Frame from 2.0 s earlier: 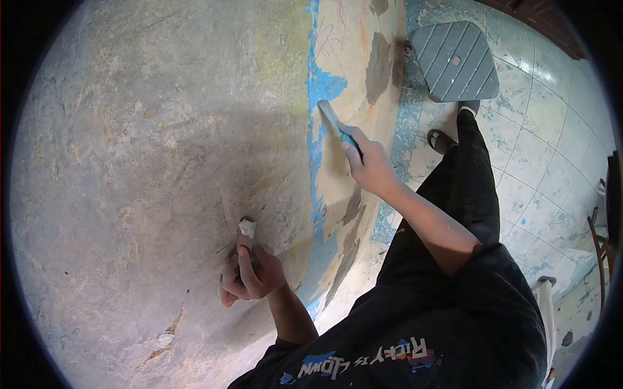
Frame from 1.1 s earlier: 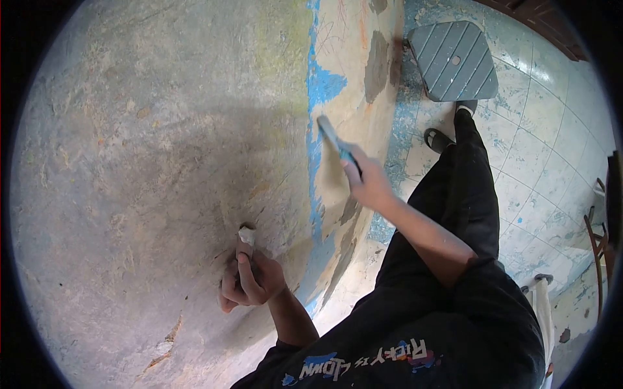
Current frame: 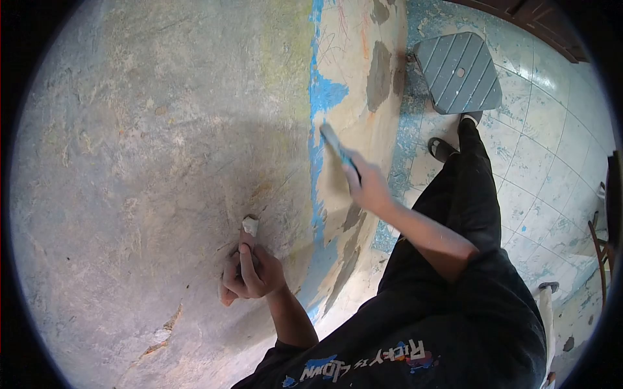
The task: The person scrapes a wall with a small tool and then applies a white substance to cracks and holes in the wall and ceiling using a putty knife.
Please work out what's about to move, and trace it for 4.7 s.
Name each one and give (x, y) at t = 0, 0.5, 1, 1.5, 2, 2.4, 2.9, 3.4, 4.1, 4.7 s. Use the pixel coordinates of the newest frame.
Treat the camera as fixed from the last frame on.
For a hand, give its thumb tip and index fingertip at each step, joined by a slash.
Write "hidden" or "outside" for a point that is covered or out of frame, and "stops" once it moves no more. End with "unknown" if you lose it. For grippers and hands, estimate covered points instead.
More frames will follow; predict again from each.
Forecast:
blue-handled scraper: (342, 154) (343, 141) (340, 114) (341, 141) (341, 166) (340, 157) (341, 161) (339, 163) (339, 171) (338, 150)
right hand: (347, 161)/(345, 144) (348, 155)/(344, 140) (347, 132)/(344, 114) (351, 155)/(345, 138) (348, 178)/(344, 158) (348, 172)/(344, 152) (350, 175)/(344, 154) (347, 178)/(342, 158) (346, 185)/(340, 166) (343, 164)/(341, 146)

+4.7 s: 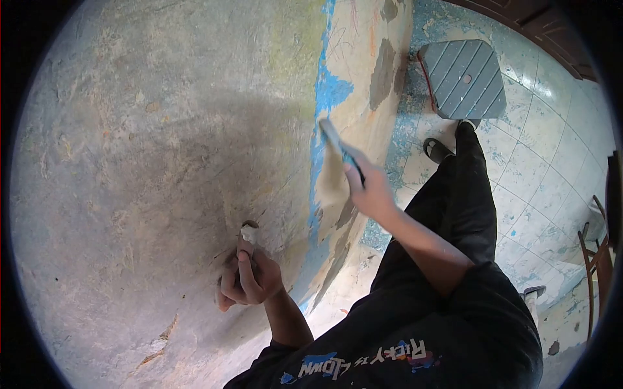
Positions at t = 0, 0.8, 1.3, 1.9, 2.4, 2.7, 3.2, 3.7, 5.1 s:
blue-handled scraper: (343, 152) (339, 168) (344, 158) (343, 159) (337, 168) (343, 151) (344, 130) (350, 58) (354, 97)
right hand: (347, 167)/(345, 147) (346, 182)/(342, 160) (349, 174)/(345, 153) (349, 175)/(345, 154) (341, 175)/(341, 154) (349, 165)/(344, 143) (350, 145)/(347, 130) (358, 73)/(354, 62) (362, 112)/(356, 95)

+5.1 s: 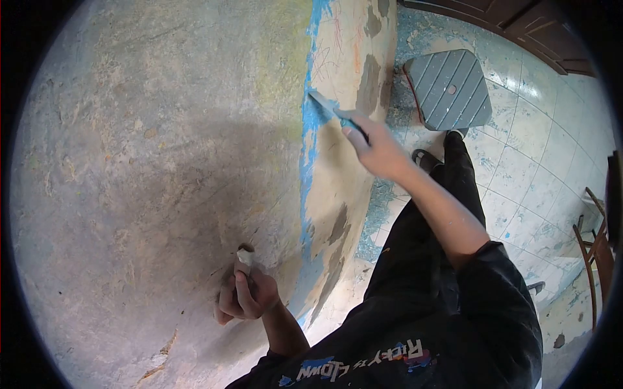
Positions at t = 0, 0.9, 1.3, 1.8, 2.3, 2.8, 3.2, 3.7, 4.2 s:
blue-handled scraper: (340, 116) (337, 112) (338, 109) (338, 99) (338, 73) (337, 90) (338, 78) (327, 194) (486, 145)
putty knife with white-caked blade: (242, 269) (244, 267) (247, 268) (246, 264) (248, 259) (247, 258) (248, 257) (252, 260) (241, 286)
left hand: (242, 265)/(241, 274) (243, 262)/(239, 269) (240, 264)/(243, 269) (241, 260)/(245, 266) (247, 259)/(242, 264) (246, 253)/(241, 260) (244, 255)/(246, 261) (247, 256)/(250, 266) (244, 282)/(239, 288)
right hand: (348, 130)/(341, 114) (344, 124)/(339, 106) (346, 122)/(340, 105) (345, 111)/(339, 96) (345, 86)/(339, 71) (345, 94)/(340, 81) (344, 86)/(340, 73) (333, 206)/(330, 190) (477, 145)/(475, 133)

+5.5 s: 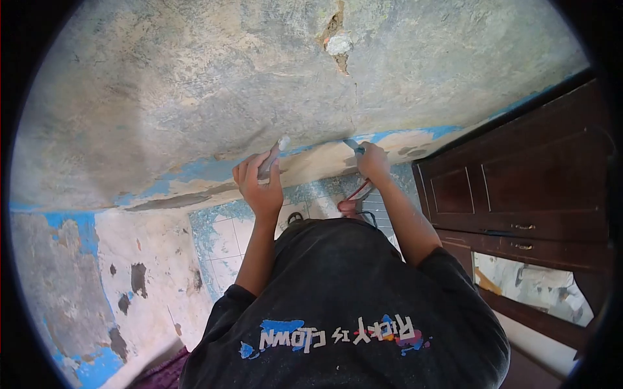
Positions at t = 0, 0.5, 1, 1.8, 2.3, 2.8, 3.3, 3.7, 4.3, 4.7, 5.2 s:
putty knife with white-caked blade: (272, 159) (259, 153) (274, 144) (292, 133) (295, 128) (298, 128) (296, 129) (292, 129) (288, 131) stops
left hand: (275, 163)/(268, 154) (260, 158)/(254, 148) (276, 150)/(271, 139) (294, 139)/(290, 129) (296, 136)/(292, 125) (298, 134)/(295, 123) (296, 137)/(293, 126) (293, 136)/(289, 127) (288, 138)/(283, 129) stops

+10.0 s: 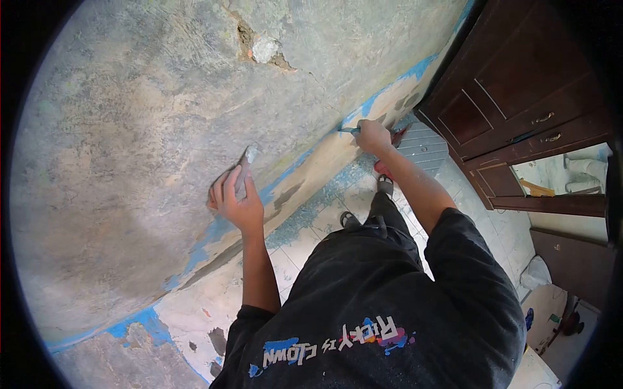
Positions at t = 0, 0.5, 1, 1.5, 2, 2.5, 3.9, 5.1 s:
putty knife with white-caked blade: (243, 170) (249, 168) (268, 166) (279, 151) stops
left hand: (247, 176)/(239, 168) (252, 175)/(244, 167) (267, 170)/(264, 160) (278, 154)/(276, 146) (280, 156)/(279, 148) (280, 156)/(281, 148) (281, 151)/(283, 145) (281, 151)/(278, 147)

